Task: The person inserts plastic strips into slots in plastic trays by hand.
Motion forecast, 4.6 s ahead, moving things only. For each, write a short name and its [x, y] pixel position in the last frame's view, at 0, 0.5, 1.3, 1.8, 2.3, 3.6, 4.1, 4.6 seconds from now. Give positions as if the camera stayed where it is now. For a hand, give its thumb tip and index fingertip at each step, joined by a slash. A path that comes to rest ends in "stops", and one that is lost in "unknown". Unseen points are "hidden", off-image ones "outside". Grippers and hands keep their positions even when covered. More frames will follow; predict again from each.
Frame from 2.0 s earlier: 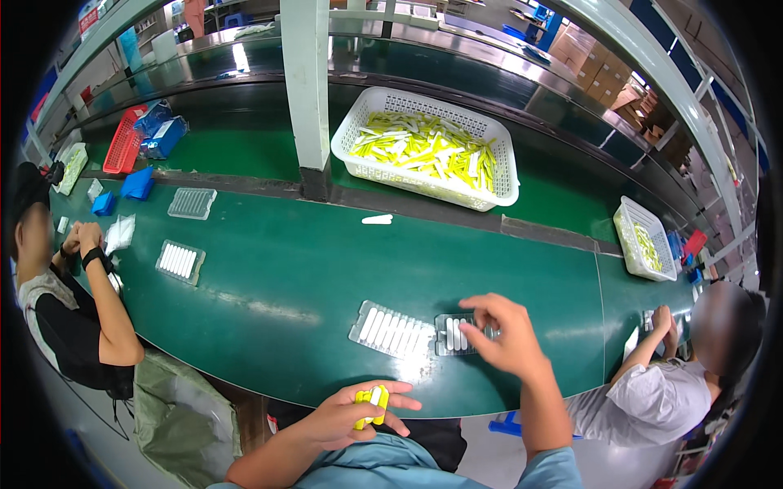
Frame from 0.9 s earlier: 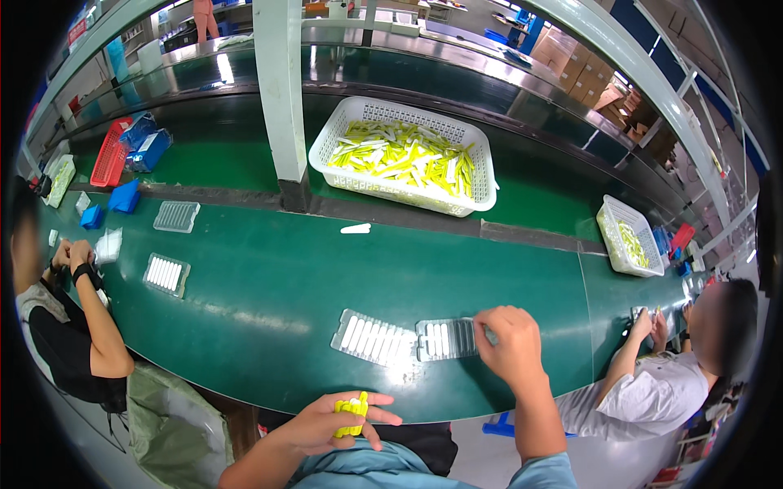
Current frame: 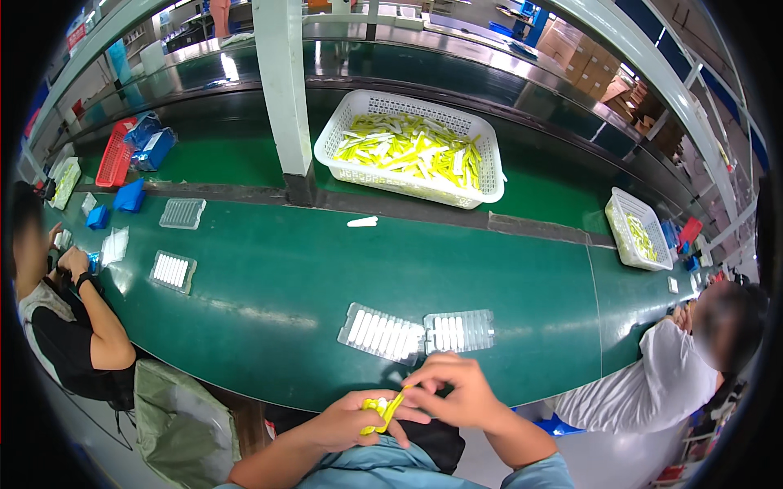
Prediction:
bunch of yellow and white plastic strips: [374, 413] [358, 408] [358, 409] [373, 406] [365, 408] [379, 401] stops
yellow and white plastic strip: [393, 407] [469, 339] [466, 330] stops
yellow and white plastic strip: hidden hidden hidden [389, 401] [387, 396] [476, 328] stops
yellow and white plastic strip: hidden hidden hidden hidden hidden [399, 391] [484, 332] [482, 334]
left hand: [386, 422]/[414, 402] [366, 413]/[394, 397] [368, 414]/[395, 398] [386, 406]/[401, 380] [383, 400]/[402, 397] [391, 400]/[410, 391] stops
right hand: [412, 393]/[409, 384] [483, 331]/[486, 331] [471, 323]/[466, 300] [395, 402]/[390, 389] [402, 391]/[391, 377] [453, 377]/[458, 356] [491, 329]/[490, 329] [485, 327]/[483, 298]

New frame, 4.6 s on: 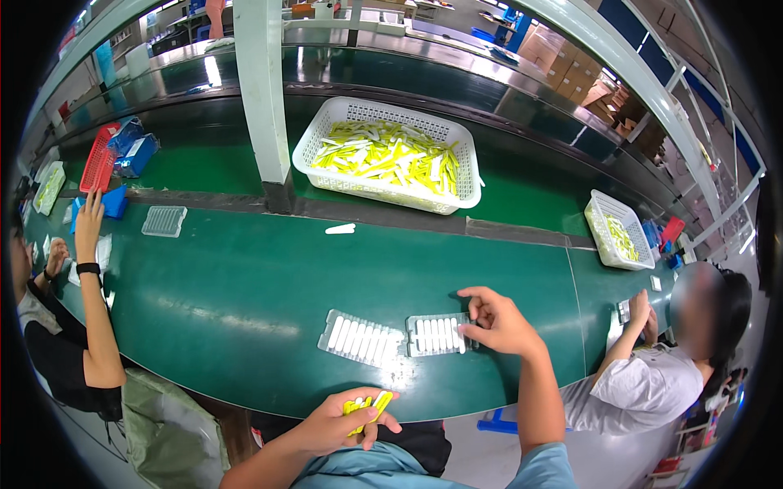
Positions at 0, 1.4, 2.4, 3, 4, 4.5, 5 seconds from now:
bunch of yellow and white plastic strips: [365, 410] [344, 376] [298, 290] [301, 285] [291, 300] [261, 280] [275, 278]
clear slotted plastic tray: [440, 334] [440, 334] [434, 340] [436, 340] [192, 290] [170, 287] [170, 287]
clear slotted plastic tray: [361, 340] [361, 340] [361, 340] [361, 340] [148, 289] [126, 286] [126, 286]
clear slotted plastic tray: [164, 220] [164, 220] [164, 220] [164, 220] [164, 220] [172, 220] [283, 252]
left hand: [376, 410]/[394, 396] [354, 384]/[370, 368] [306, 295]/[321, 282] [306, 290]/[320, 279] [294, 306]/[332, 291] [262, 282]/[293, 262] [278, 279]/[309, 263]
right hand: [464, 331]/[461, 303] [483, 325]/[477, 316] [453, 389]/[458, 355] [458, 372]/[465, 336] [212, 315]/[206, 274] [183, 251]/[183, 227] [306, 297]/[295, 271]

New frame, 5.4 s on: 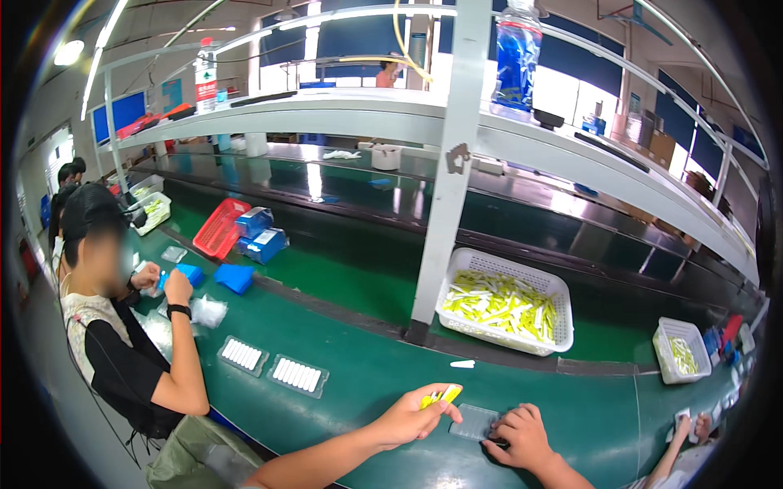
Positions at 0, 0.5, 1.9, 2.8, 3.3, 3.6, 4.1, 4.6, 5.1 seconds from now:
bunch of yellow and white plastic strips: [440, 396] [440, 418] [428, 422] [430, 418] [419, 404] [430, 411] [429, 410] [441, 433] [433, 422]
yellow and white plastic strip: hidden hidden hidden hidden hidden [447, 406] [474, 410] stops
left hand: [448, 403]/[460, 393] [446, 421]/[459, 418] [435, 417]/[450, 421] [438, 418]/[449, 421] [428, 400]/[439, 401] [437, 413]/[449, 412] [435, 412]/[452, 408] [450, 436]/[469, 431] [442, 426]/[459, 421]
right hand: [484, 443]/[492, 435] [472, 418]/[469, 406] outside [483, 409]/[486, 401] [470, 441]/[471, 422] [469, 430]/[473, 411] [477, 429]/[479, 423] [464, 429]/[468, 419] [481, 423]/[485, 406]

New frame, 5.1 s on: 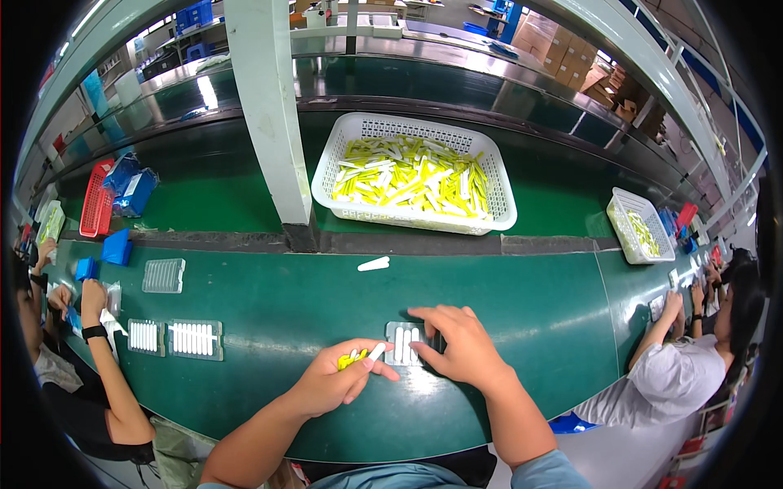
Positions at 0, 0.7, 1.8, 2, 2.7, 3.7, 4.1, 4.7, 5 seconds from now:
bunch of yellow and white plastic strips: [357, 358] [352, 359] [351, 360] [351, 360] [368, 376] [365, 380] [360, 370] stops
yellow and white plastic strip: [376, 352] [388, 362] [437, 339] [423, 339] hidden [423, 343] stops
yellow and white plastic strip: hidden hidden hidden hidden [397, 362] [429, 345] stops
yellow and white plastic strip: hidden hidden hidden hidden hidden [385, 365] [422, 334] [433, 353] [433, 336]
left hand: [369, 361]/[390, 347] [372, 363]/[392, 362] [392, 380]/[399, 362] [379, 369]/[385, 349] [387, 375]/[408, 368] [383, 382]/[400, 380] [378, 388]/[395, 367] [370, 365]/[386, 351] [371, 359]/[388, 355]
right hand: [419, 344]/[417, 321] [406, 363]/[400, 353] [433, 343]/[431, 335] [426, 350]/[424, 307] [412, 355]/[411, 349] [429, 340]/[427, 319] [430, 334]/[431, 335] [440, 367]/[447, 361] [441, 388]/[446, 350]

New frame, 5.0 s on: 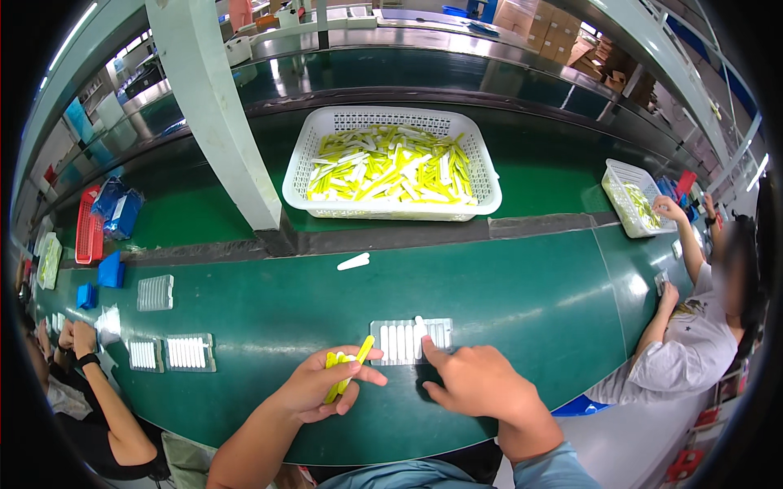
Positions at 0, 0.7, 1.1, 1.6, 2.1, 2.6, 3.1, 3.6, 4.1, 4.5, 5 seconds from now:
bunch of yellow and white plastic strips: [346, 369] [354, 376] [338, 368] [359, 381] [348, 377] [345, 373] [310, 353] [359, 354] [312, 348] [296, 340] [299, 349]
clear slotted plastic tray: [411, 341] [411, 341] [411, 341] [411, 341] [411, 341] [411, 341] [411, 341] [411, 341] [386, 355] [372, 380] [366, 388]
yellow and white plastic strip: [365, 350] [380, 371] [433, 324] [433, 332] [432, 341] [432, 341] [432, 341] hidden hidden hidden hidden
yellow and white plastic strip: hidden hidden hidden [377, 366] [446, 324] [440, 338] [438, 341] hidden hidden hidden hidden
left hand: [356, 361]/[376, 354] [374, 378]/[388, 365] [349, 369]/[370, 345] [376, 382]/[394, 371] [368, 386]/[384, 346] [361, 370]/[379, 354] [331, 360]/[332, 359] [386, 376]/[368, 328] [359, 386]/[352, 338] [344, 373]/[335, 326] [343, 361]/[342, 335]
right hand: [433, 385]/[436, 345] [393, 365]/[394, 360] [439, 342]/[441, 336] [403, 360]/[397, 342] [460, 332]/[461, 330] [459, 388]/[444, 358] [445, 338]/[452, 305] [439, 342]/[447, 312] [424, 367]/[414, 324] [376, 407]/[350, 372] [388, 408]/[352, 381]

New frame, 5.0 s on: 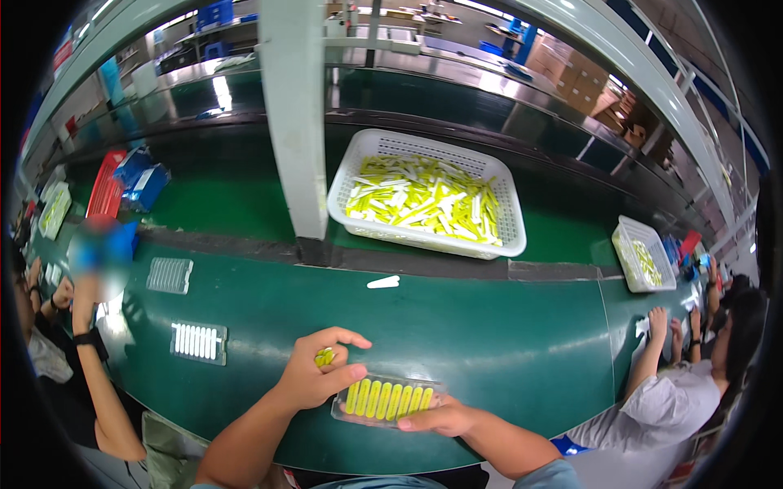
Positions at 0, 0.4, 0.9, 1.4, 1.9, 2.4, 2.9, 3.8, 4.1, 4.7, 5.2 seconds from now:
bunch of yellow and white plastic strips: [324, 357] [340, 365] hidden hidden hidden hidden hidden [376, 386] [375, 385] [373, 379] [324, 338]
clear slotted plastic tray: [387, 401] [394, 392] [395, 382] [271, 353] [204, 341] stops
clear slotted plastic tray: [170, 275] [170, 275] [170, 275] [170, 275] [170, 275] [207, 278] [408, 380] [398, 366] [410, 379] [411, 378] [392, 376]
left hand: [366, 373]/[367, 349] [368, 397]/[380, 352] [384, 407]/[385, 348] [268, 371]/[259, 327] [183, 342]/[189, 310] [213, 304]/[201, 284] [407, 397]/[402, 372] [393, 374]/[413, 369] [386, 370]/[407, 365] [386, 382]/[405, 370] [343, 335]/[355, 320]
right hand: [403, 422]/[368, 393] [415, 405]/[385, 376] [441, 369]/[423, 336] [452, 364]/[434, 330] [437, 368]/[419, 338] [429, 363]/[414, 334] [412, 399]/[400, 351] [386, 403]/[394, 359] [391, 400]/[400, 355] [390, 399]/[397, 347] [400, 379]/[402, 373]

